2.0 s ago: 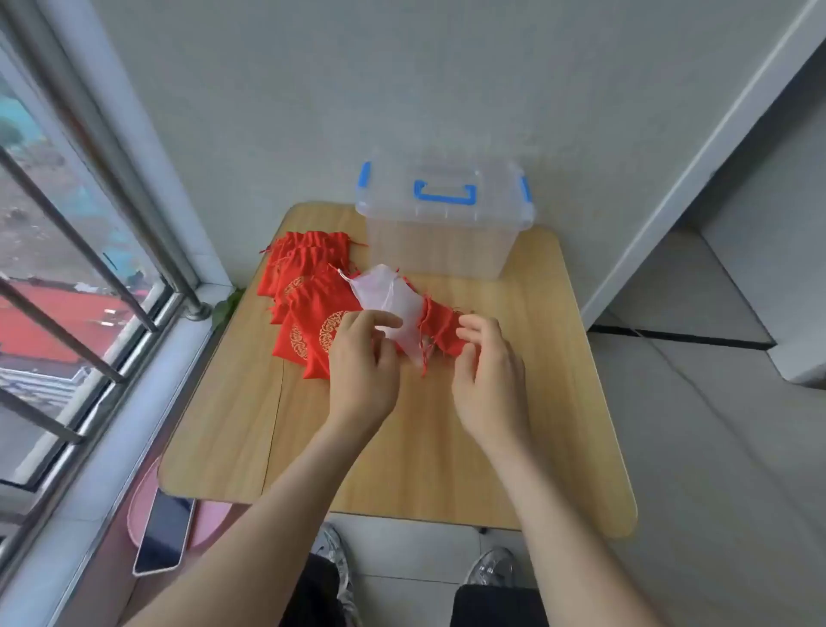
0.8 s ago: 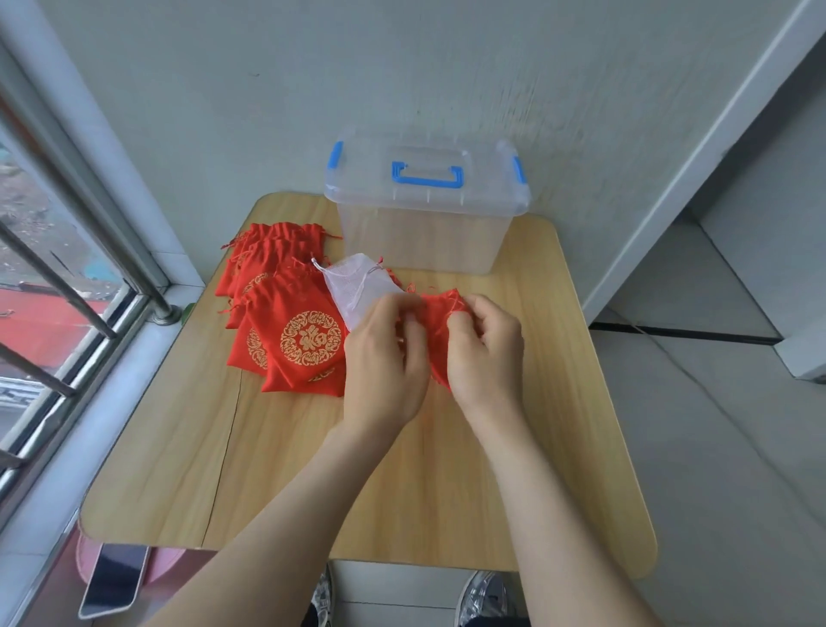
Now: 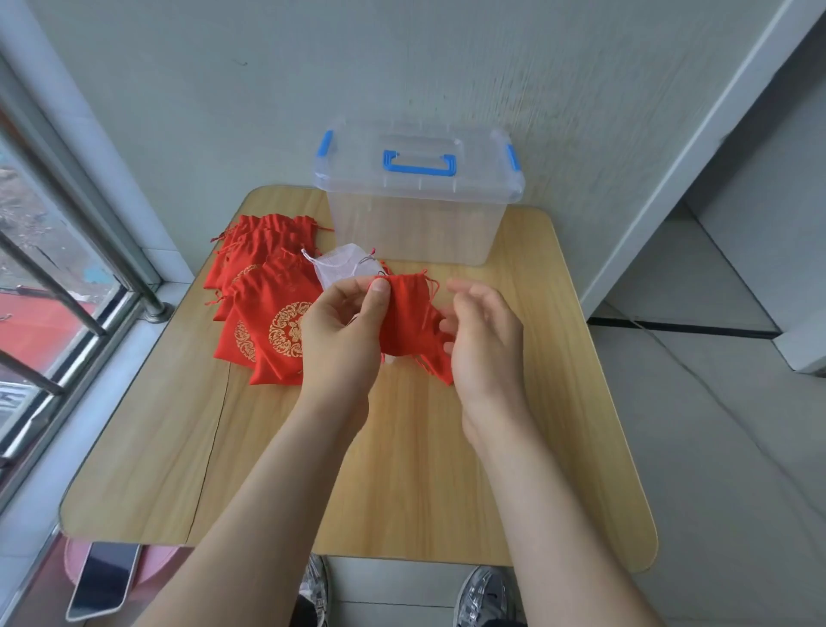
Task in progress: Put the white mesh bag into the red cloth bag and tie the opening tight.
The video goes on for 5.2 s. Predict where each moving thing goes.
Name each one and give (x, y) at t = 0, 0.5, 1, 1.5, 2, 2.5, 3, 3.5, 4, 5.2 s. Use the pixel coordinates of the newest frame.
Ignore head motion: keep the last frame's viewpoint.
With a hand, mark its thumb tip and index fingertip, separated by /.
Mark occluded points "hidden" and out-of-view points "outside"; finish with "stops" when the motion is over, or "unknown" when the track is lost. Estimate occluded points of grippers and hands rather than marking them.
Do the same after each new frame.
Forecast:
small red drawstring pouch: (405, 314) (388, 320) (387, 316) (374, 345) (379, 345) (400, 341) (421, 356) (425, 359) (412, 369) (389, 376)
left hand: (384, 284)/(389, 289) (364, 286)/(373, 291) (347, 310)/(364, 288) (319, 308)/(335, 284) (312, 315)/(320, 310) (306, 330)/(336, 311) (335, 305)/(335, 334) (337, 303)/(339, 296) (339, 297)/(335, 290) (383, 274)/(402, 283)
right hand: (459, 296)/(446, 282) (426, 310)/(419, 300) (420, 307)/(400, 317) (433, 306)/(411, 304) (464, 295)/(448, 319) (508, 275)/(472, 304) (532, 288)/(491, 300) (487, 291)/(481, 277) (480, 310)/(477, 292) (399, 287)/(380, 320)

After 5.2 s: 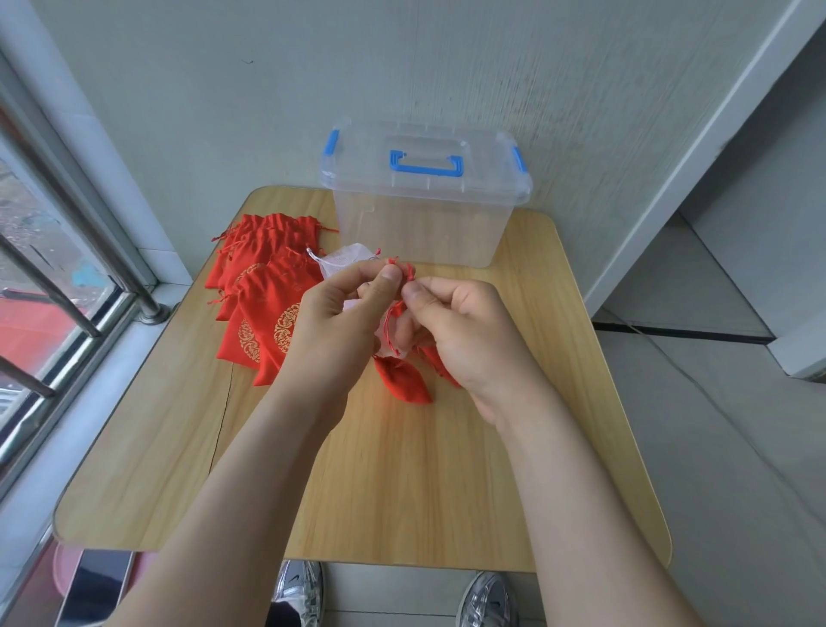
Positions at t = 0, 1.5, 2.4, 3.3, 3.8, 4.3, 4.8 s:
small red drawstring pouch: (403, 376) (407, 378) (386, 384) (399, 376) (394, 366) (428, 371) (427, 356)
left hand: (396, 272)/(415, 281) (412, 307)/(421, 323) (437, 326)/(435, 348) (409, 344)/(414, 328) (391, 326)/(389, 327) (417, 289)/(415, 332) (342, 298)/(352, 319)
right hand: (412, 285)/(392, 319) (435, 299)/(420, 305) (418, 288)/(406, 294) (419, 309)/(415, 316) (431, 309)/(421, 323) (438, 297)/(431, 309) (484, 333)/(469, 339)

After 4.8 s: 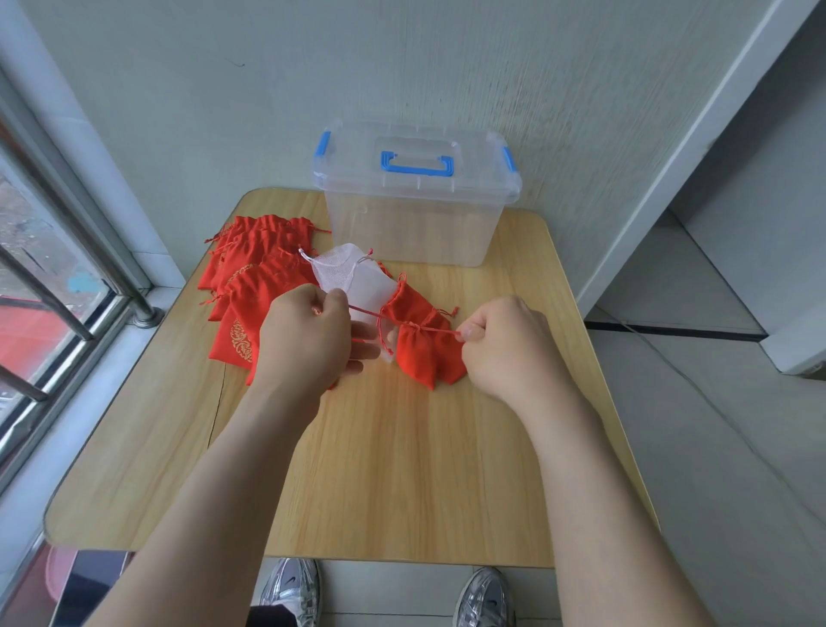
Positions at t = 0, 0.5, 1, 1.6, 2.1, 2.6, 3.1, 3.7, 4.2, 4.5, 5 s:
small red drawstring pouch: (418, 353) (424, 366) (423, 370) (411, 366) (400, 352) (392, 359) (399, 380) (400, 379) (375, 384) (392, 347) (390, 374)
left hand: (333, 296)/(342, 317) (360, 347)/(369, 359) (405, 342)/(407, 382) (386, 335)/(398, 367) (383, 296)/(374, 334) (368, 283)/(373, 310) (378, 296)/(393, 319) (401, 303)/(403, 327) (396, 320)/(403, 341) (421, 347)/(432, 364) (402, 315)/(406, 346)
right hand: (474, 330)/(459, 336) (449, 332)/(456, 366) (436, 330)/(433, 368) (424, 332)/(418, 364) (405, 305)/(426, 346) (409, 311)/(411, 338) (407, 304)/(394, 308) (426, 301)/(423, 319) (450, 301)/(433, 310) (445, 310)/(429, 310) (419, 311)/(412, 287)

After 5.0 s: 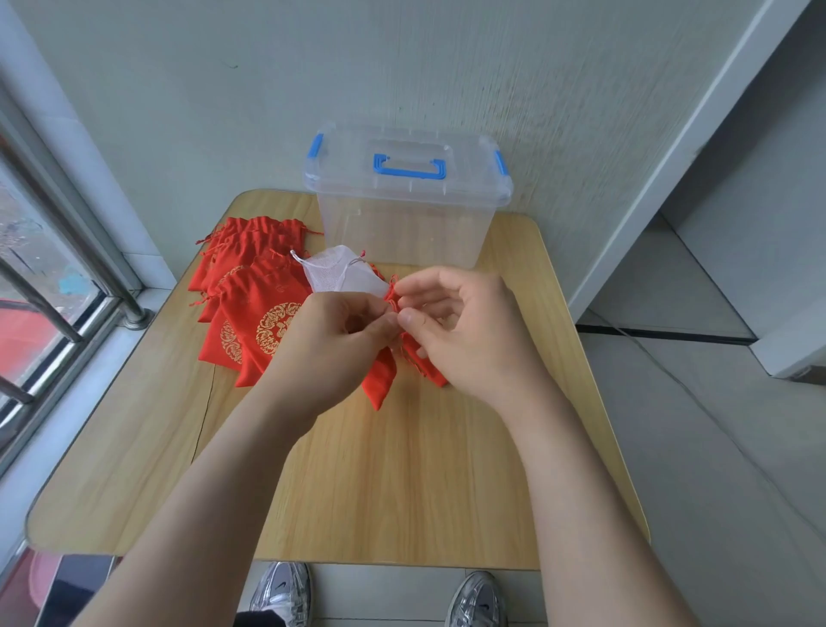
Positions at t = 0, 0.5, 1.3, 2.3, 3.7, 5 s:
small red drawstring pouch: (379, 375) (373, 377) (380, 373) (374, 326) (395, 354) (382, 352)
left hand: (392, 316)/(396, 347) (379, 314)/(388, 339) (389, 323)/(383, 304) (381, 328)/(392, 306) (390, 314)/(391, 335) (374, 280)/(361, 321)
right hand: (409, 312)/(402, 288) (395, 327)/(388, 315) (404, 320)/(391, 319) (412, 328)/(402, 345) (418, 319)/(407, 332) (404, 329)/(394, 332)

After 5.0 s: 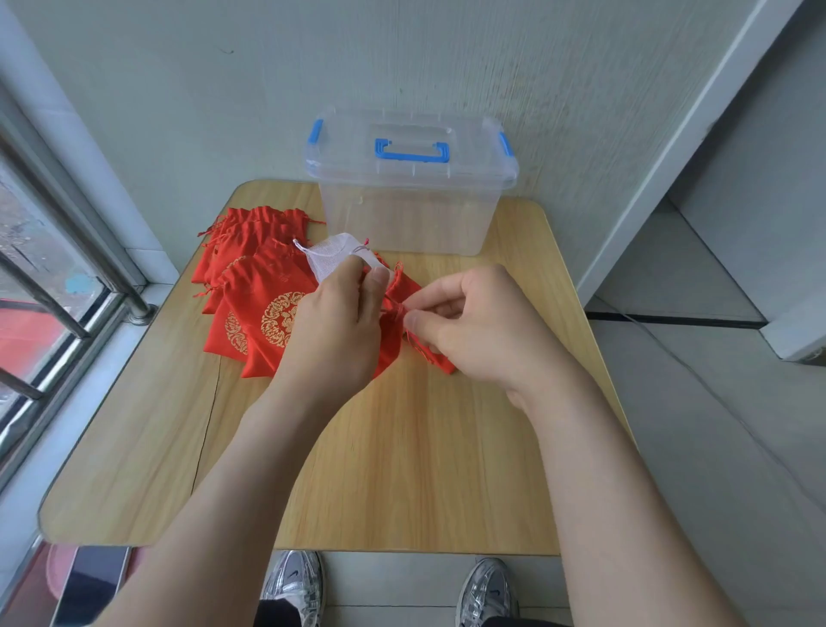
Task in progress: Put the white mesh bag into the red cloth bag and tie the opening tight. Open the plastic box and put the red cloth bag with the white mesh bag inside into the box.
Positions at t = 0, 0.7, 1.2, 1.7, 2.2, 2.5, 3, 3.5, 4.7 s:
small red drawstring pouch: (388, 339) (399, 326) (399, 308) (370, 262) (383, 251) (387, 253) (378, 261) (341, 252) (296, 263)
clear plastic box: (409, 217) (409, 217) (409, 217) (409, 217) (409, 217) (387, 221) (389, 222) (383, 203) (392, 218)
clear lid with blue handle: (412, 147) (412, 147) (412, 147) (412, 147) (412, 147) (397, 152) (397, 155) (394, 150) (395, 160)
left hand: (379, 265)/(366, 307) (340, 271)/(359, 278) (380, 254)/(401, 269) (380, 247)/(363, 274) (389, 251)/(385, 259) (394, 251)/(390, 262) (383, 261)/(376, 261) (336, 242)/(327, 219) (296, 271)/(298, 247)
right hand: (411, 315)/(401, 318) (425, 310)/(424, 320) (427, 278)/(425, 279) (477, 229)/(470, 223) (486, 148)/(522, 118) (489, 164)/(493, 168) (515, 185)/(511, 192) (377, 150)/(369, 126) (295, 193)/(299, 146)

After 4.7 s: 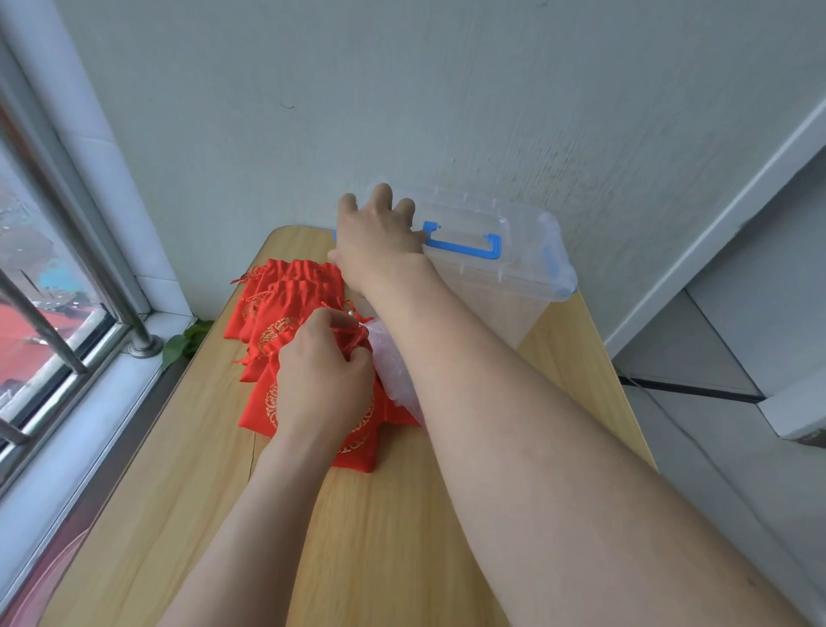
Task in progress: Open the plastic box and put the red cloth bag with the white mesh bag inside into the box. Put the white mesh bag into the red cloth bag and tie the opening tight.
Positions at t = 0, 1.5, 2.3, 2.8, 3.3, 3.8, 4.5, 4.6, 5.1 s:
small red drawstring pouch: (351, 339) (470, 338) (428, 321) (419, 276) (373, 257) (370, 292) stops
clear lid with blue handle: (458, 238) (645, 349) (594, 360) (585, 353) stops
small red drawstring pouch: (489, 429) (489, 429) (489, 429) (489, 429) (489, 429) (489, 429) (493, 418) (497, 419) (484, 374)
left hand: (350, 347)/(354, 321) (478, 345)/(491, 317) (432, 328)/(440, 312) (403, 299)/(398, 288) (377, 349)/(394, 336) (459, 372)/(401, 364) (422, 398)/(446, 380) (442, 401)/(461, 391) (470, 349)/(486, 361)
right hand: (350, 259)/(358, 212) (604, 325)/(629, 323) (544, 337)/(558, 321) (449, 252)/(447, 261) (391, 222)/(377, 212) (481, 290)/(456, 252) (509, 427)/(510, 416) (513, 417)/(512, 419) (502, 373)/(489, 358)

